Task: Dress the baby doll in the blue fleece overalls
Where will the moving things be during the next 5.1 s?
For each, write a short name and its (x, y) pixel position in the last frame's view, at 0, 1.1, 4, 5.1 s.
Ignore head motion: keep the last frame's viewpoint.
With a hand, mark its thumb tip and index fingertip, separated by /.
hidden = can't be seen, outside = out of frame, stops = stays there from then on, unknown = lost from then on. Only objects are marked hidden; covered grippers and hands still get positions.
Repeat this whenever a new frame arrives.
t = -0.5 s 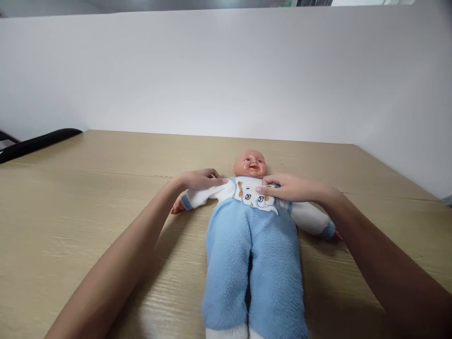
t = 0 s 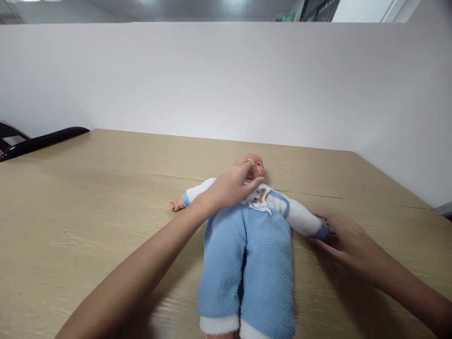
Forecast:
left hand: (264, 179)/(258, 180) (284, 197)/(288, 196) (269, 187)/(268, 183) (272, 187)/(270, 186)
right hand: (313, 238)/(310, 221) (301, 176)/(299, 174) (289, 195)/(282, 199) (316, 215)/(315, 202)

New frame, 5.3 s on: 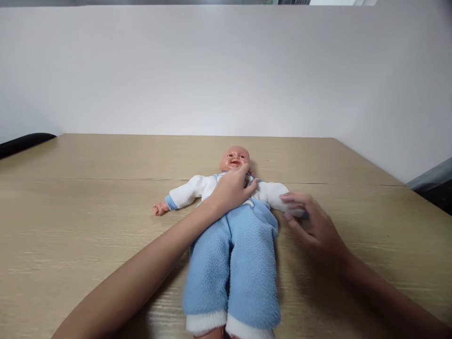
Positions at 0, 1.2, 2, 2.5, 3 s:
blue fleece overalls: (232, 249) (232, 249) (232, 248) (230, 249) (223, 251)
left hand: (257, 180)/(255, 178) (270, 199)/(273, 194) (286, 214)/(292, 189) (282, 197)/(280, 182) (247, 166)/(241, 155)
right hand: (292, 212)/(288, 198) (283, 213)/(286, 201) (299, 214)/(303, 194) (289, 218)/(303, 187) (277, 221)/(273, 204)

